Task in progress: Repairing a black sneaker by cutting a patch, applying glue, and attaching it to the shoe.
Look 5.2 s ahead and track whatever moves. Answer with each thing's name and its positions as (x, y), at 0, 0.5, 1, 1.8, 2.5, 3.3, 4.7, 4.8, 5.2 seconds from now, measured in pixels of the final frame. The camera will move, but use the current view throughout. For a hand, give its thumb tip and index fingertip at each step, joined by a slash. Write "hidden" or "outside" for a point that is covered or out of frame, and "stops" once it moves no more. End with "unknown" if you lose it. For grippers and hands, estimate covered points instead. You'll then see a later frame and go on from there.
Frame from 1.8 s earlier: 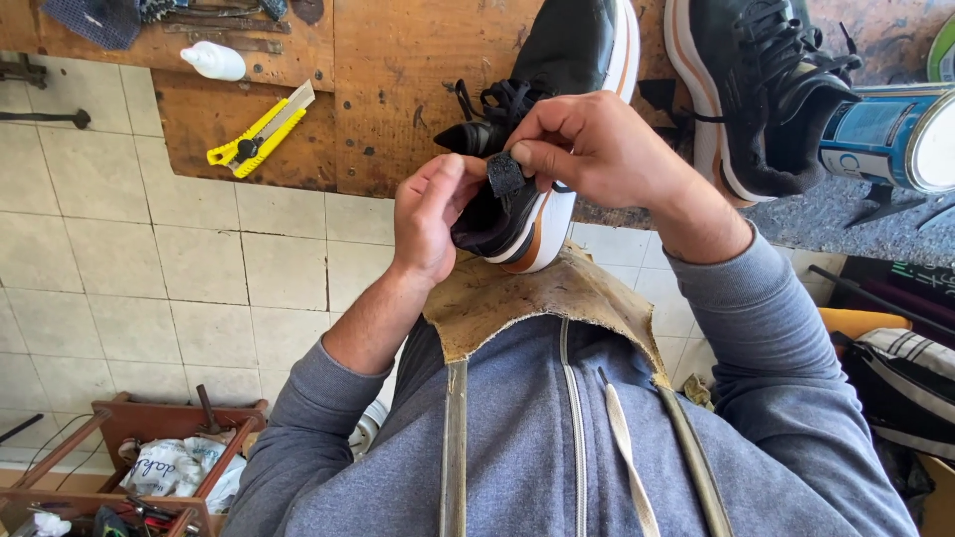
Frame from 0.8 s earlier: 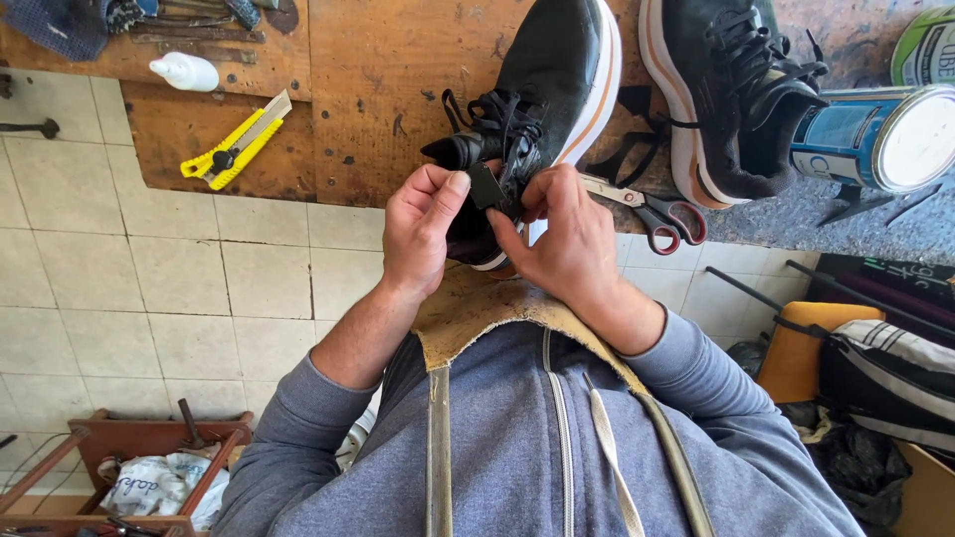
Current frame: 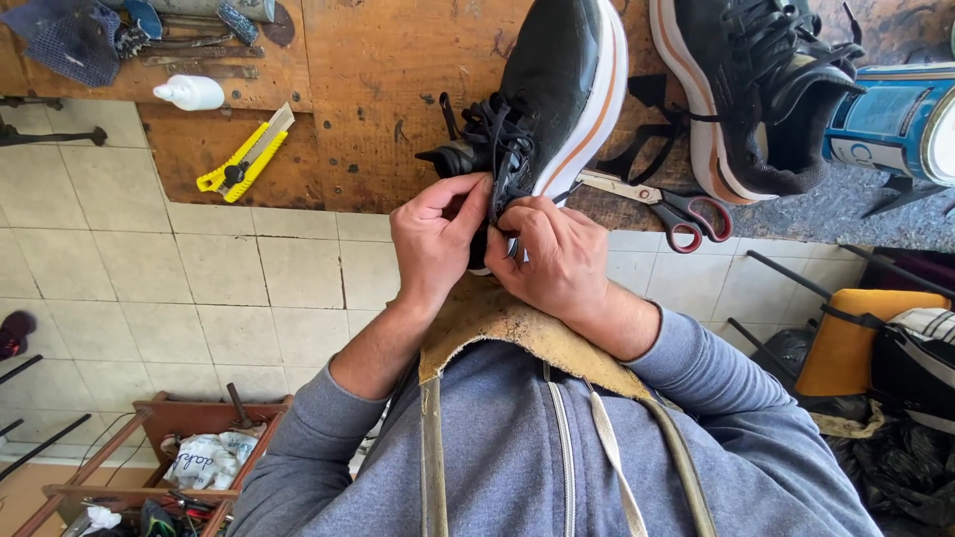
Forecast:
black sneaker with white and orange sole: (537, 127) (537, 127) (524, 127) (514, 126) (508, 129) (499, 125) (489, 127) (495, 130) (476, 121)
left hand: (489, 184)/(492, 179) (487, 180)/(489, 173) (479, 185)/(481, 178) (472, 186)/(475, 178) (464, 181)/(463, 166) (478, 196)/(481, 176) (462, 187)/(466, 204) (466, 193)/(472, 206) (468, 185)/(471, 186)
right hand: (494, 227)/(500, 224) (493, 225)/(498, 224) (493, 228)/(497, 227) (490, 230)/(492, 227) (489, 229)/(492, 229) (482, 229)/(485, 229) (457, 236)/(456, 238) stops

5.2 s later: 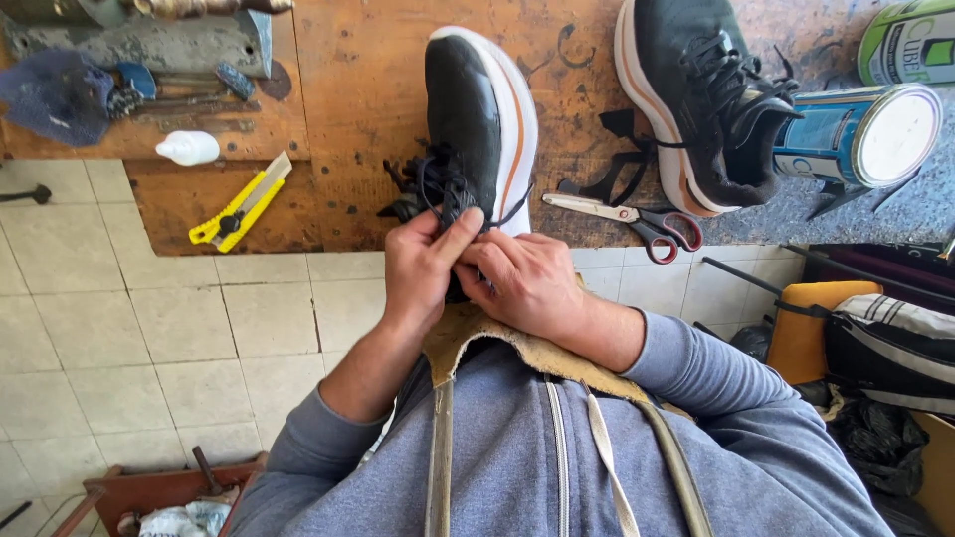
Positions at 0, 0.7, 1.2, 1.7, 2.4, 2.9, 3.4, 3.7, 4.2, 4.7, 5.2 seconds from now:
black sneaker with white and orange sole: (477, 158) (457, 167) (447, 164) (438, 169) (444, 168) (442, 160) (440, 173) (442, 175) (424, 189) (373, 249) (419, 323)
left hand: (472, 217)/(472, 217) (441, 203)/(445, 200) (430, 199)/(427, 210) (428, 206)/(409, 211) (426, 193)/(417, 198) (439, 193)/(424, 199) (433, 181)/(414, 188) (434, 188)/(417, 193) (410, 241)/(395, 227) (363, 292)/(361, 263) (409, 361)/(406, 348)
right hand: (464, 263)/(467, 262) (456, 175)/(498, 86) (450, 188)/(497, 93) (455, 180)/(489, 93) (464, 177)/(499, 95) (455, 178)/(496, 84) (439, 161)/(474, 77) (449, 151)/(477, 82) (462, 173)/(471, 122) (381, 276)/(391, 210) (422, 332)/(433, 286)

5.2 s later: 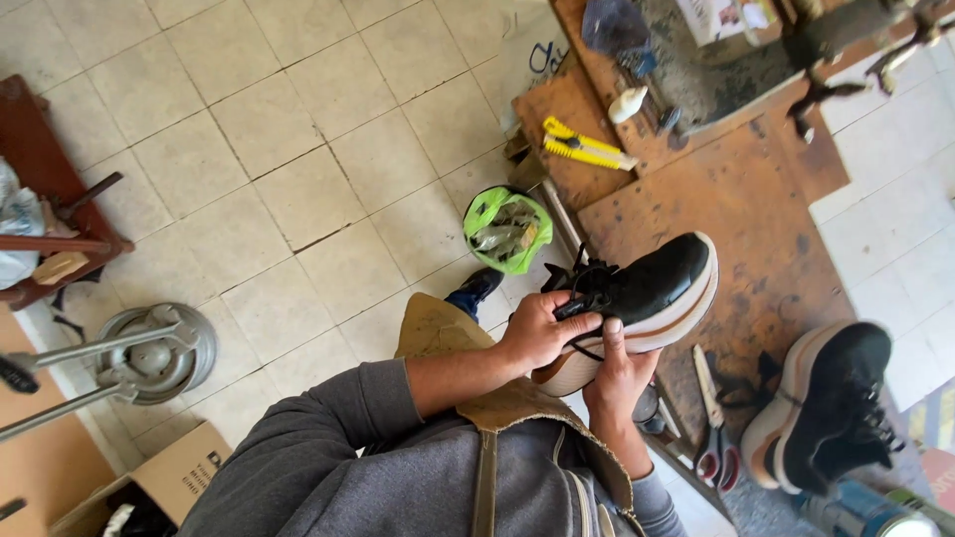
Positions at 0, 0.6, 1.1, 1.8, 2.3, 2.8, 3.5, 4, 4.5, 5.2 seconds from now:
black sneaker with white and orange sole: (627, 306) (550, 425) (562, 454) (566, 451) (572, 460) (560, 464) stops
left hand: (602, 314)/(597, 307) (522, 445)/(512, 437) (528, 473)/(523, 462) (532, 473)/(525, 463) (532, 485)/(530, 477) (519, 489)/(514, 470) (526, 489)/(523, 468) (513, 465)/(516, 433) (514, 470)/(517, 436) (524, 481)/(520, 436)
right hand: (613, 313)/(647, 302) (557, 443)/(590, 415) (547, 469)/(598, 438) (543, 465)/(597, 438) (545, 472)/(600, 445) (540, 482)/(612, 448) (544, 480)/(615, 448) (555, 502)/(608, 457) stops

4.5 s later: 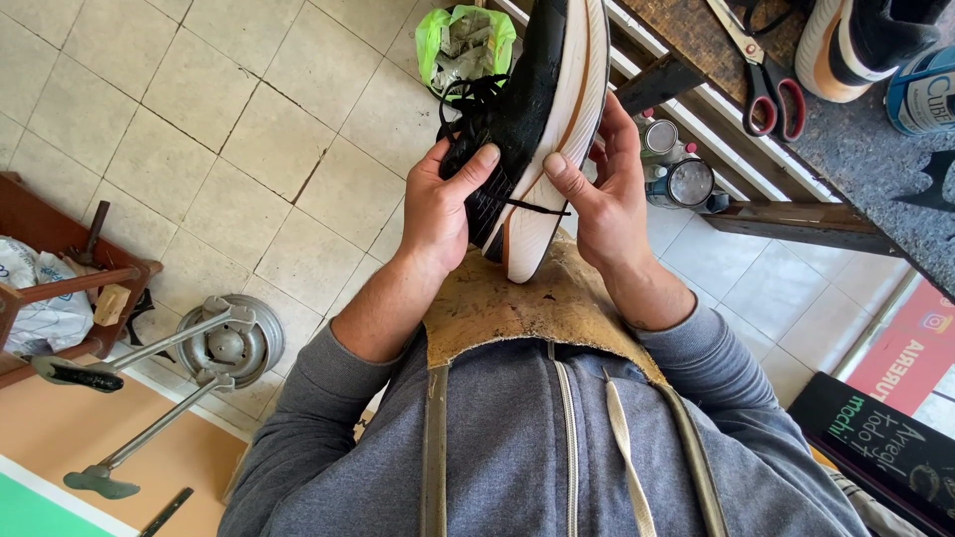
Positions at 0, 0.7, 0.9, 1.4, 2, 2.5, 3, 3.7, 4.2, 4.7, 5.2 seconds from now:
black sneaker with white and orange sole: (537, 122) (544, 116) (547, 119) (562, 116) (562, 113) (576, 114) (571, 113) (574, 105) (547, 76) outside outside
left hand: (490, 151)/(486, 127) (503, 151)/(491, 128) (505, 154)/(490, 127) (513, 172)/(504, 132) (527, 146)/(512, 127) (534, 151)/(518, 125) (527, 150)/(513, 129) (537, 165)/(542, 132) (507, 117)/(514, 92) outside outside
right hand: (552, 162)/(602, 95) (559, 161)/(604, 95) (559, 157)/(602, 95) (534, 141)/(591, 86) (547, 149)/(606, 81) (573, 154)/(630, 85) (571, 154)/(627, 81) (544, 129)/(606, 78) (557, 85)/(587, 57) outside outside

